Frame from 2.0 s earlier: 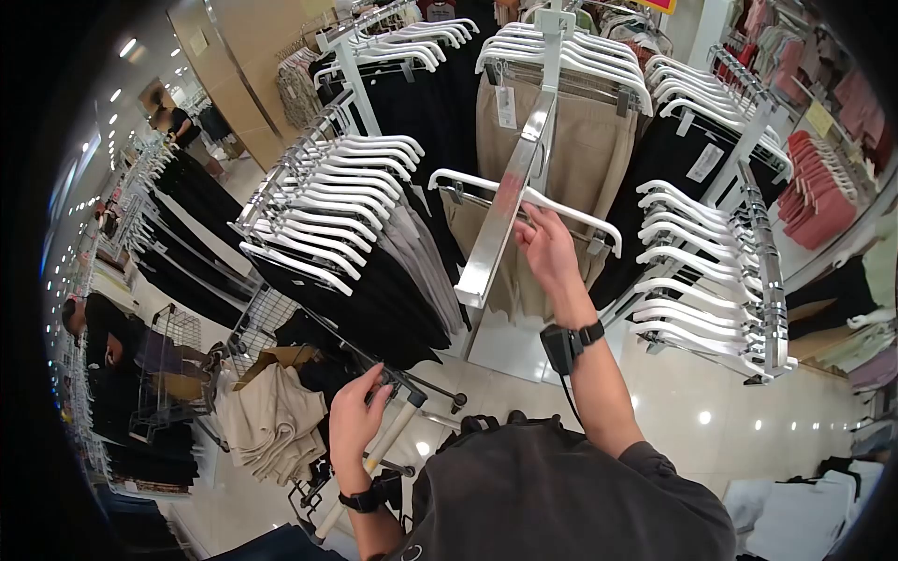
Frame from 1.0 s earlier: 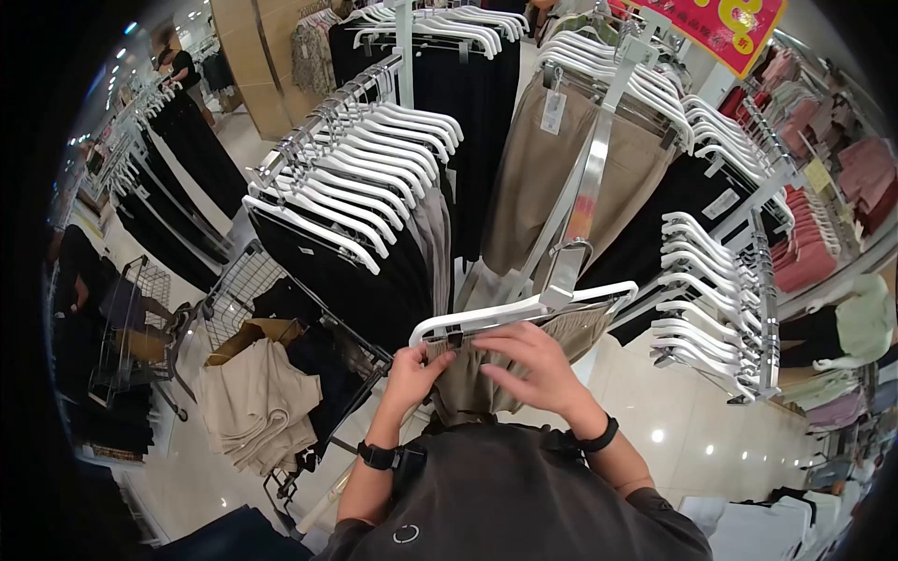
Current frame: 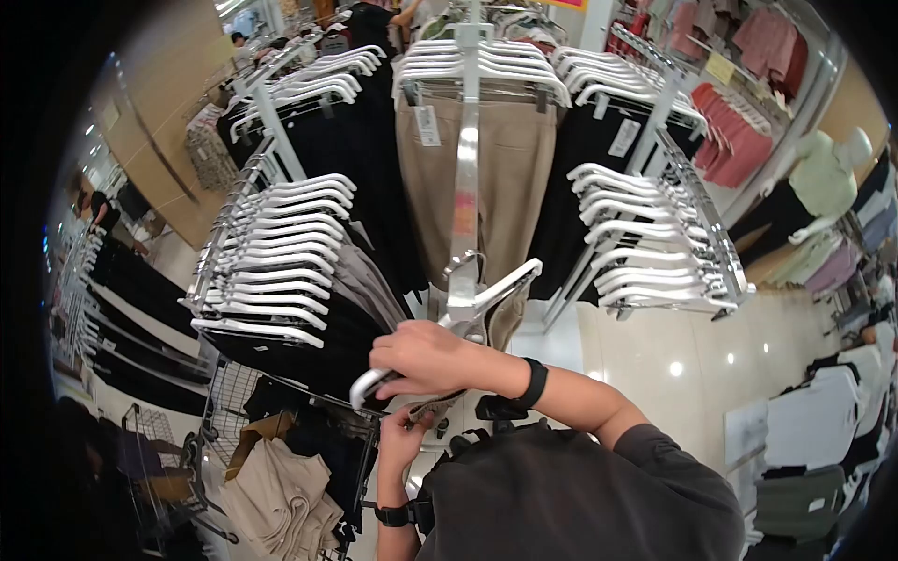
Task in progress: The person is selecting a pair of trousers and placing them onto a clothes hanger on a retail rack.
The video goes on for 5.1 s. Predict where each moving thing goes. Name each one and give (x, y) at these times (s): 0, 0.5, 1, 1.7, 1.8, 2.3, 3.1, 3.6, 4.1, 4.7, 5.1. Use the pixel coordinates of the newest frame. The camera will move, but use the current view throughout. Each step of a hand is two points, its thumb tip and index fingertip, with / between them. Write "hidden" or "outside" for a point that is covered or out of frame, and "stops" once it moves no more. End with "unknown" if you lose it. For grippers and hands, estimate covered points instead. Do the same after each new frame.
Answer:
khaki trousers: (456, 397) (465, 385) (461, 393) (462, 417) (462, 418) (444, 404) (560, 443) (685, 522) (709, 544) (690, 545) (657, 528)
white clip hanger: (460, 317) (438, 300) (430, 301) (452, 303) (469, 295) stops
left hand: (430, 414)/(427, 407) (418, 407)/(417, 402) (417, 420)/(415, 413) (446, 424)/(443, 416) (447, 427)/(443, 419) (388, 425)/(389, 413) (456, 429)/(455, 416) (600, 510)/(596, 492) (730, 519)/(731, 513) (703, 526)/(710, 513) (647, 493)/(644, 486)
right hand: (386, 394)/(389, 369) (526, 332)/(547, 298) (514, 324)/(523, 312) (530, 346)/(541, 301) (522, 367)/(531, 327) (516, 373)/(513, 374) (658, 439)/(657, 432) (753, 518)/(754, 508) (740, 506)/(734, 502) (711, 511)/(702, 507) (714, 485)/(707, 482)

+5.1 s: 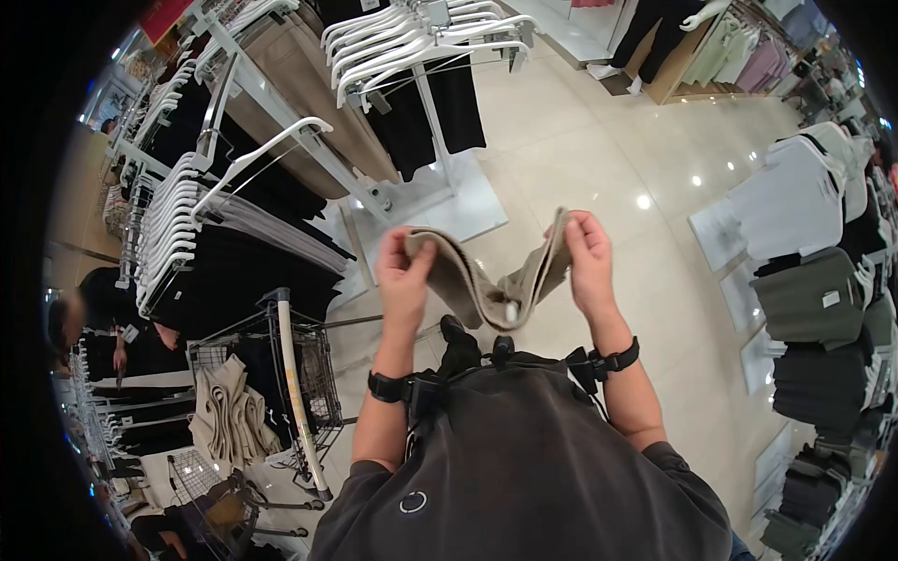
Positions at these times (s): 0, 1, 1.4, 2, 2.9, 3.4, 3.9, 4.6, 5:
khaki trousers: (494, 295) (346, 236) (316, 219) (343, 198) (307, 216) (343, 196) (342, 219) (359, 243) (368, 260)
left hand: (428, 240)/(420, 233) (278, 235)/(279, 231) (255, 237)/(256, 232) (278, 208)/(275, 204) (276, 201)/(271, 194) (313, 207)/(312, 195) (341, 245)/(341, 232) (350, 270)/(354, 266) (333, 249)/(328, 237)
right hand: (569, 221)/(559, 222) (429, 199)/(438, 201) (397, 171)/(405, 177) (424, 172)/(431, 169) (329, 218)/(320, 207) (372, 199)/(384, 206) (358, 213)/(354, 221) (374, 239)/(368, 235) (382, 261)/(370, 258)

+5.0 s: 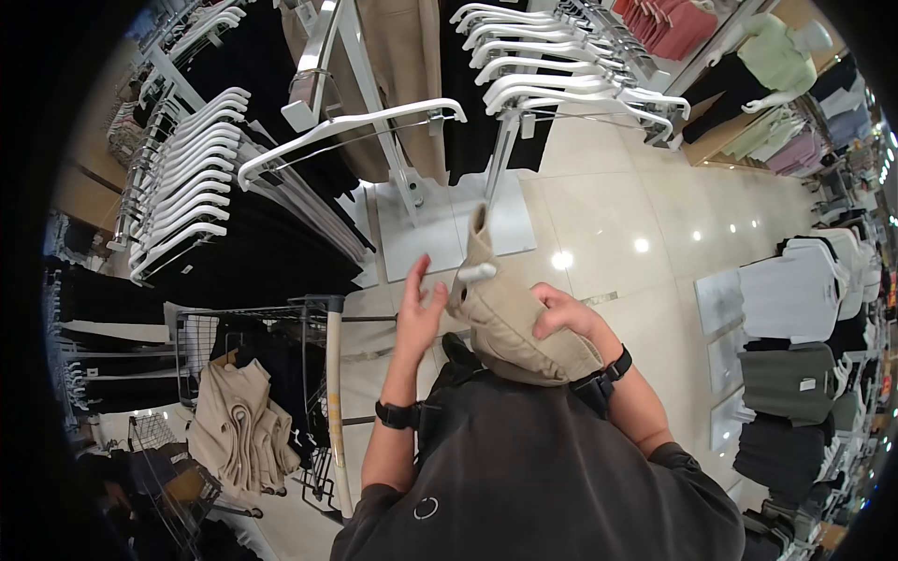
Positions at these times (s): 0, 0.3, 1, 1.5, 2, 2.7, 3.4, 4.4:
khaki trousers: (511, 320) (547, 352) (573, 317) (621, 315) (595, 316) (590, 318) (469, 228) (336, 205)
left hand: (440, 282)/(425, 259) (495, 311)/(507, 298) (525, 297)/(512, 287) (604, 289)/(595, 283) (586, 282)/(587, 270) (595, 270)/(588, 272) (421, 203)/(427, 189) (218, 150)/(246, 142)
right hand: (534, 329)/(509, 316) (597, 366)/(560, 350) (620, 339)/(598, 312) (630, 317)/(630, 291) (614, 291)/(617, 277) (625, 301)/(617, 304) (487, 180)/(484, 177) (453, 193)/(453, 183)

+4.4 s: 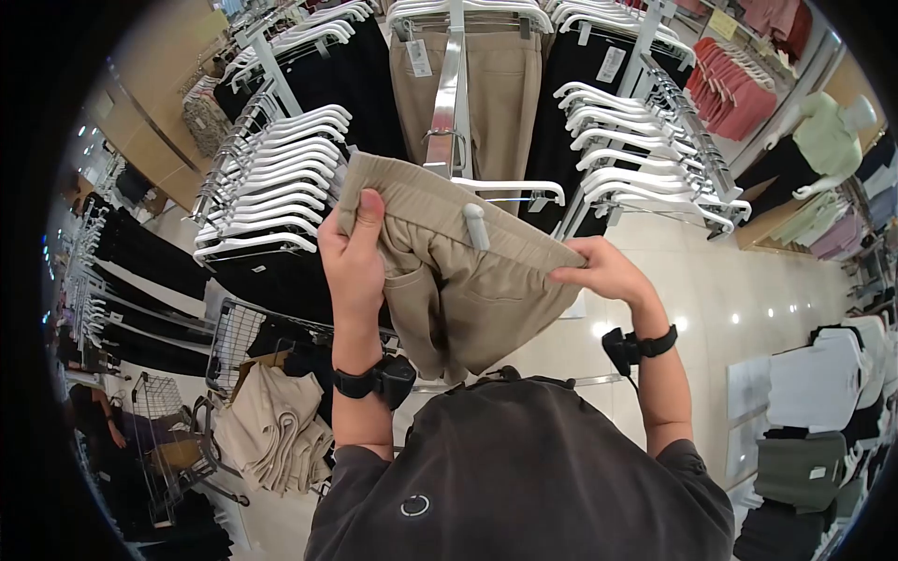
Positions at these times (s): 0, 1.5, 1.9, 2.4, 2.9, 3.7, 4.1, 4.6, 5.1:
khaki trousers: (460, 269) (634, 274) (512, 290) (472, 259) (492, 260) (470, 262) (466, 265) (461, 260) (462, 248)
left hand: (368, 190)/(391, 189) (599, 296)/(492, 194) (474, 241)/(458, 229) (448, 232)/(418, 232) (409, 254)/(395, 240) (378, 251)/(379, 249) (370, 249)/(372, 248) (367, 236)/(370, 244) (366, 231)/(360, 236)
right hand: (554, 276)/(553, 265) (598, 143)/(577, 169) (594, 195)/(534, 163) (547, 283)/(537, 244) (574, 193)/(577, 176) (553, 195)/(554, 182) (542, 216)/(542, 199) (548, 215)/(557, 213) (541, 203)/(551, 199)

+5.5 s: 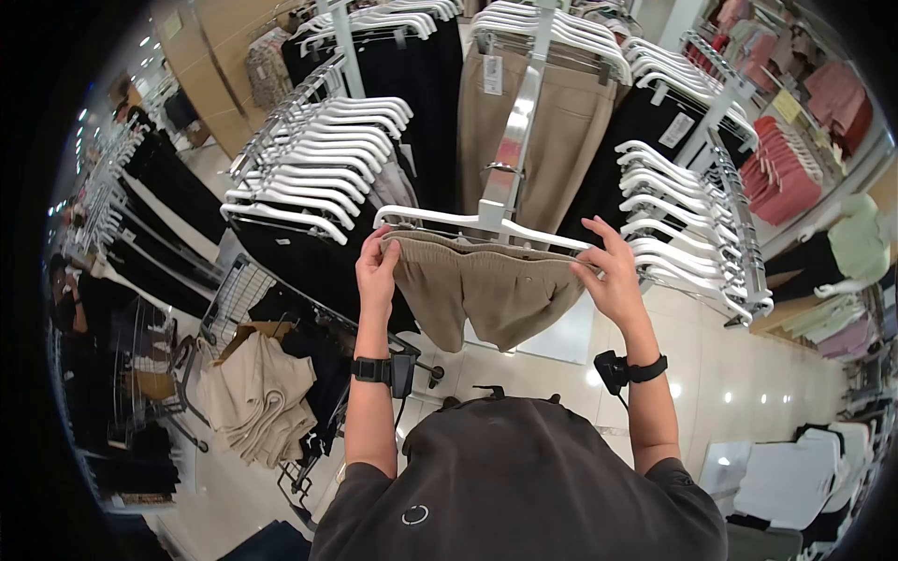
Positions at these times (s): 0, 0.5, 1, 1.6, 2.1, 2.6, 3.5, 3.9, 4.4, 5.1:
khaki trousers: (480, 285) (479, 283) (478, 279) (469, 273) (481, 279) (445, 287) (417, 312) (413, 313) (413, 307) (424, 297)
white clip hanger: (487, 223) (487, 223) (487, 223) (487, 223) (487, 223) (496, 217) (467, 220) (456, 218) (459, 221) (465, 216)
left hand: (394, 241)/(393, 230) (401, 241)/(407, 229) (408, 228)/(413, 226) (412, 229)/(416, 233) (445, 245)/(446, 245) (438, 258)/(437, 258) (373, 274)/(382, 274) (374, 278)/(376, 278) (375, 266)/(380, 270) (374, 251)/(378, 258)
right hand: (575, 267)/(583, 262) (573, 250)/(580, 245) (582, 258)/(588, 256) (572, 264)/(577, 263) (561, 277)/(569, 277) (422, 239)/(418, 214) (402, 235)/(415, 224) (395, 233)/(408, 225) (398, 237)/(410, 231) (468, 314)/(474, 289)

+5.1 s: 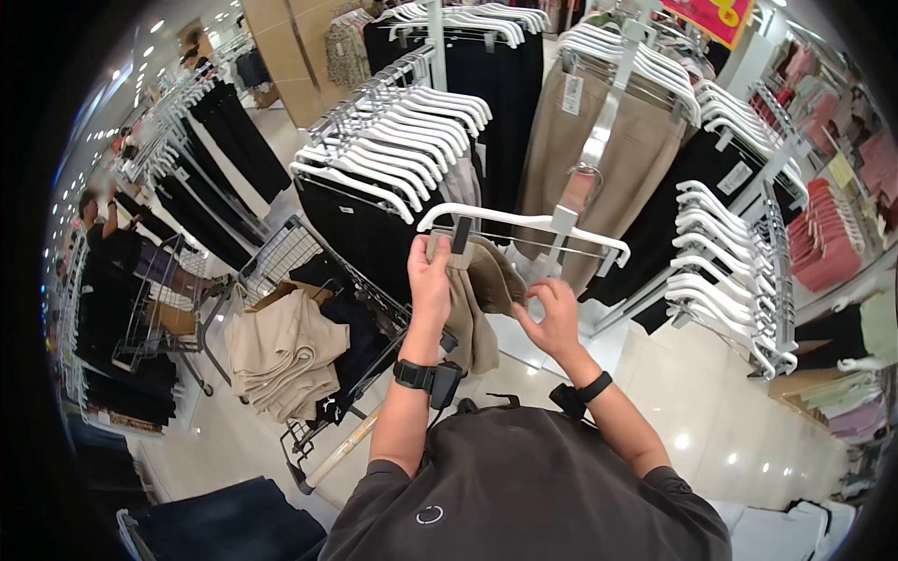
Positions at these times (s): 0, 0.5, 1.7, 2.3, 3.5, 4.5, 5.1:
khaki trousers: (480, 288) (478, 292) (531, 285) (576, 311) (586, 324) (572, 326) (536, 277)
white clip hanger: (530, 222) (542, 226) (558, 228) (580, 239) (599, 251) (582, 244) (561, 225)
left hand: (442, 235)/(444, 242) (448, 236)/(450, 239) (458, 228)/(452, 231) (647, 281)/(647, 258) (660, 294)/(656, 277) (649, 295)/(646, 277) (517, 327)/(519, 324)
right hand: (516, 314)/(526, 291) (519, 318)/(525, 305) (627, 279)/(631, 275) (634, 302)/(638, 298) (648, 317)/(661, 315) (646, 312)/(656, 318) (620, 299)/(635, 284)

